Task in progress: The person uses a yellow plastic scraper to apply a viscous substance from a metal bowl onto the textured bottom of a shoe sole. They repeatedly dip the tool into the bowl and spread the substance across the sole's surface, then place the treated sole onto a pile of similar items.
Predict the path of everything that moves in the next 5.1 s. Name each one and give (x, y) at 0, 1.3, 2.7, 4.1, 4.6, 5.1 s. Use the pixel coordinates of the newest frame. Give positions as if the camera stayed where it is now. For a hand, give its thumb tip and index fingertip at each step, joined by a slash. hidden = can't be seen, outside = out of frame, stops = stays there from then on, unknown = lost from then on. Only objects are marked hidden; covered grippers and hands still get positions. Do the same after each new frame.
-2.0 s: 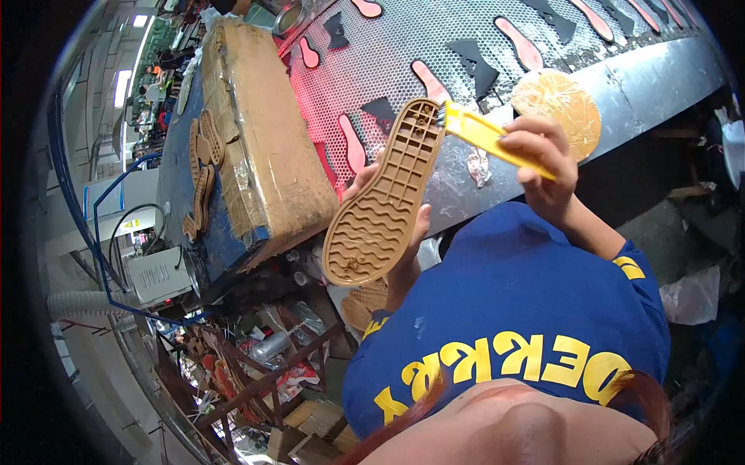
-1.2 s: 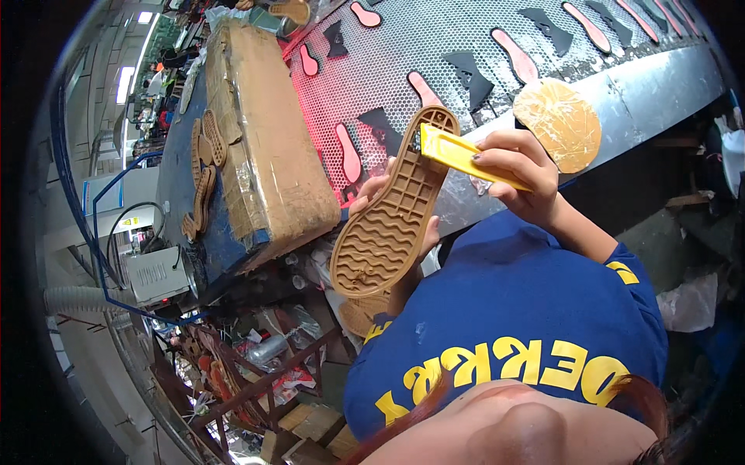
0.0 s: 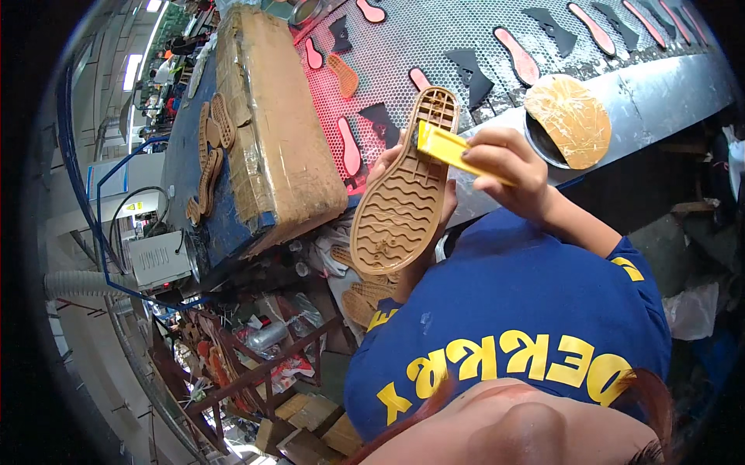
yellow plastic scraper brush: (454, 151) (405, 223) (449, 157) (411, 152) (506, 129) (538, 122)
tan rubber shoe sole: (405, 186) (418, 172) (401, 173) (407, 178) (407, 160) (326, 105)
left hand: (444, 180)/(413, 140) (416, 154)/(404, 131) (414, 180)/(408, 131) (370, 147)/(406, 121) (373, 142)/(407, 120) (314, 129)/(327, 120)
right hand: (468, 190)/(471, 154) (437, 266)/(431, 225) (471, 171)/(473, 152) (427, 147)/(408, 144) (522, 131)/(516, 117) (552, 122)/(548, 111)

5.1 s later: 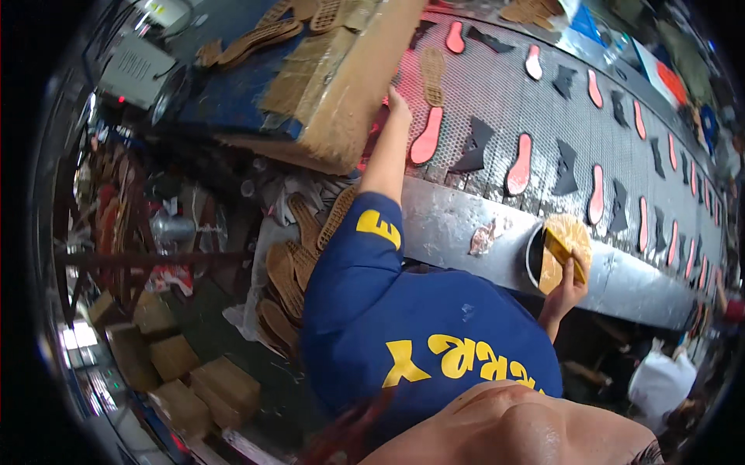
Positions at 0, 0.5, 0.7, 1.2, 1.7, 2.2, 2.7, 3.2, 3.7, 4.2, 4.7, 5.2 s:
yellow plastic scraper brush: (562, 252) (537, 226) (524, 212) (532, 234) (553, 270) (558, 299) (545, 280) (542, 267) (536, 258) (551, 244) (586, 213) (563, 199)
tan rubber shoe sole: (338, 214) (342, 214) (348, 211) (410, 209) (417, 210) (417, 210) (417, 210) (410, 205) (413, 198) (458, 175) (505, 205) (507, 217)
pink insole with black edge: (427, 135) (427, 135) (427, 135) (427, 135) (427, 135) (427, 121) (401, 118) (388, 129) stops
left hand: (386, 86)/(399, 89) (371, 246)/(342, 225) (369, 241)/(347, 226) (394, 211)/(394, 186) (425, 170)/(406, 150) (431, 138)/(401, 125) (414, 146)/(383, 125) (423, 209)/(391, 204) (421, 194)/(416, 188) (448, 177)/(475, 174) (484, 212)/(519, 218) (487, 226)/(516, 222)
right hand: (571, 261)/(574, 252) (546, 228)/(543, 220) (529, 216)/(528, 207) (539, 237)/(540, 228) (561, 271)/(562, 267) (564, 301)/(565, 296) (549, 282)/(550, 276) (546, 272)/(547, 268) (536, 262)/(541, 257) (561, 255)/(560, 246) (590, 247)/(593, 230) (547, 228)/(564, 215)

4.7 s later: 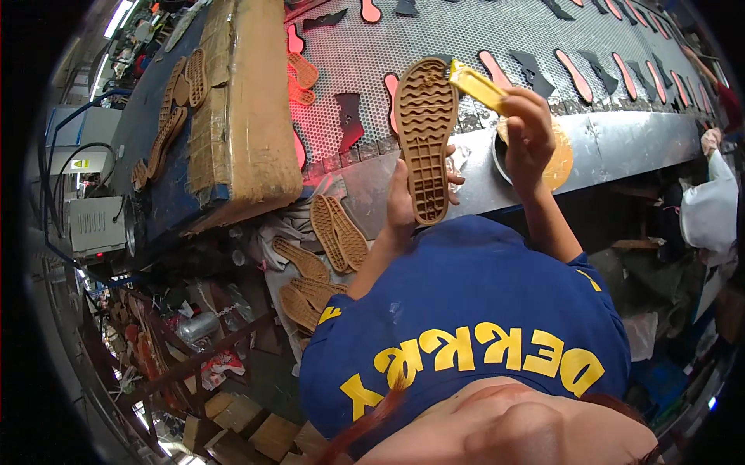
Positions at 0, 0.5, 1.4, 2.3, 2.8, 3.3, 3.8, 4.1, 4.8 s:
yellow plastic scraper brush: (481, 88) (448, 93) (424, 155) (427, 186) (430, 200) (438, 200) (490, 111) (510, 160) (505, 157)
tan rubber shoe sole: (426, 137) (433, 146) (411, 144) (405, 151) (410, 156) (427, 168) (423, 162) (370, 133) (377, 170)
left hand: (395, 157)/(436, 140) (401, 169)/(435, 146) (367, 158)/(425, 149) (374, 154)/(414, 136) (378, 157)/(417, 141) (384, 161)/(427, 154) (383, 151)/(434, 143) (376, 166)/(379, 129) (398, 198)/(350, 139)
right hand: (511, 118)/(504, 99) (455, 131)/(461, 107) (447, 178)/(451, 161) (451, 201)/(448, 185) (461, 201)/(454, 194) (464, 177)/(460, 183) (531, 104)/(515, 101) (516, 163)/(513, 157) (515, 155)/(511, 153)

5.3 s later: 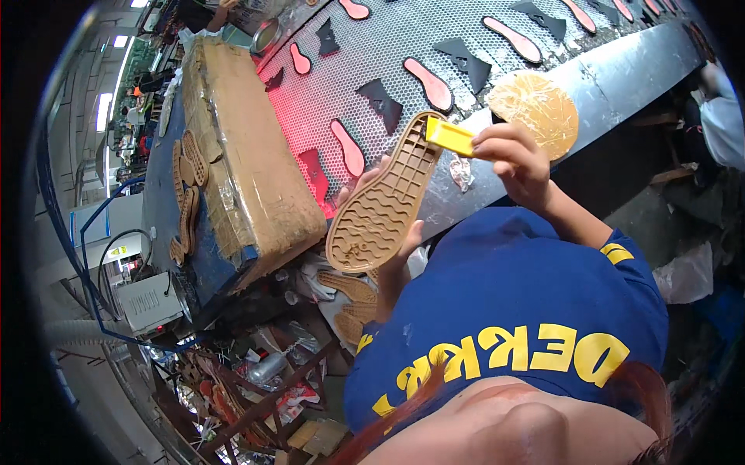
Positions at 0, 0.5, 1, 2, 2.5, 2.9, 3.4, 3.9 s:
yellow plastic scraper brush: (453, 137) (445, 142) (423, 182) (402, 225) (409, 232) (461, 150) (382, 129) (382, 177)
tan rubber shoe sole: (385, 195) (398, 205) (401, 196) (419, 183) (424, 187) (385, 170) (377, 184) (388, 187)
left hand: (423, 219)/(403, 169) (434, 231)/(410, 174) (456, 211)/(408, 160) (423, 199)/(399, 156) (408, 192)/(406, 158) (396, 185)/(381, 145) (330, 167)/(376, 131) (343, 162)/(390, 138)
right hand: (493, 172)/(479, 149) (484, 178)/(473, 155) (459, 231)/(450, 197) (453, 281)/(431, 245) (465, 275)/(446, 248) (471, 160)/(479, 145) (411, 139)/(399, 133) (408, 170)/(395, 171)

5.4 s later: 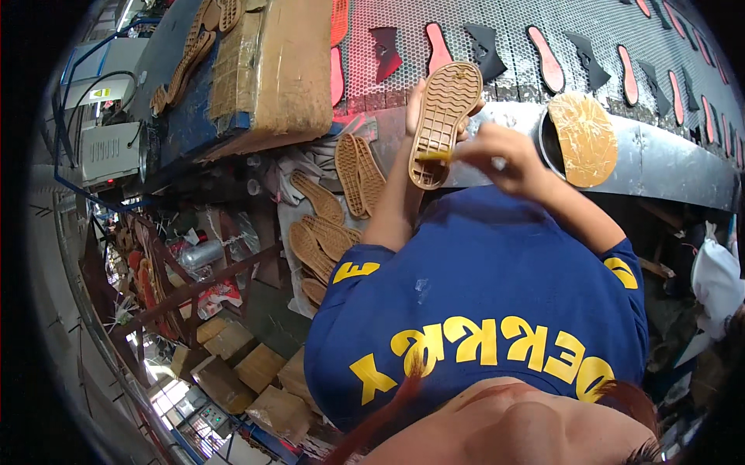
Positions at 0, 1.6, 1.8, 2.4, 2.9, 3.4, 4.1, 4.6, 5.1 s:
yellow plastic scraper brush: (438, 156) hidden (565, 148) (554, 146) (557, 141) (561, 85) (530, 77) (505, 90) (479, 138)
tan rubber shoe sole: (441, 122) (357, 8) stops
tan rubber shoe sole: (370, 177) (366, 172) (364, 177) (389, 147) (444, 118) (492, 113) (502, 119) (496, 122) (489, 115)
left hand: (422, 77)/(469, 78) (372, 185)/(352, 183) (375, 194)/(350, 190) (400, 158)/(391, 151) (426, 131)/(425, 108) (448, 119)/(490, 113) (460, 131)/(494, 116) (443, 125)/(487, 116) (421, 109)/(479, 108)
right hand: (470, 161)/(458, 154) (575, 144)/(577, 138) (568, 146)/(568, 138) (560, 150)/(560, 144) (572, 145)/(568, 138) (580, 101)/(576, 89) (532, 102)/(540, 88) (521, 117)/(526, 101) (497, 166)/(502, 145)

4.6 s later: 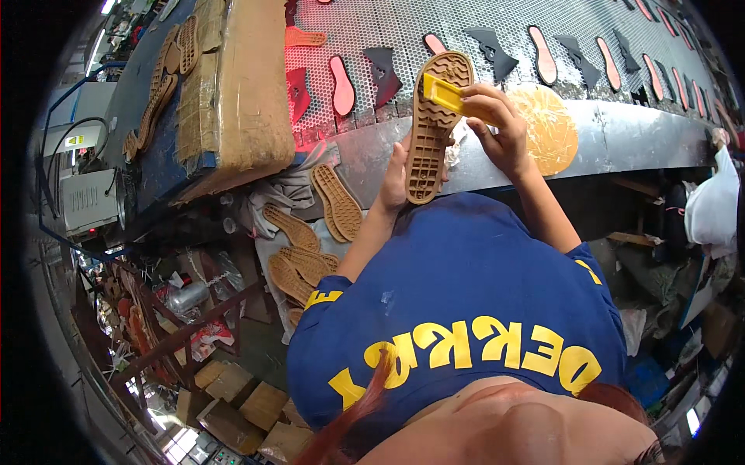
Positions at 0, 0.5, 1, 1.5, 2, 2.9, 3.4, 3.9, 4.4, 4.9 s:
yellow plastic scraper brush: (446, 94) (428, 145) (430, 148) (424, 171) (428, 179) (509, 127) (513, 144) (508, 128) (509, 139) (509, 137)
tan rubber shoe sole: (435, 126) (427, 121) (427, 124) (423, 125) (427, 130) (404, 111) (346, 140) (412, 126) (388, 130) (330, 107)
left hand: (392, 139)/(436, 123) (371, 128)/(426, 117) (376, 125)/(429, 113) (370, 125)/(425, 115) (368, 122)/(431, 118) (366, 118)/(402, 109) (388, 146)/(339, 102) (406, 155)/(367, 107) (371, 131)/(367, 114) (298, 151)/(297, 106)
right hand: (466, 117)/(468, 101) (451, 169)/(452, 148) (450, 177)/(450, 157) (452, 188)/(448, 174) (459, 185)/(450, 173) (522, 128)/(516, 124) (511, 150)/(509, 140) (512, 143)/(511, 138) stops

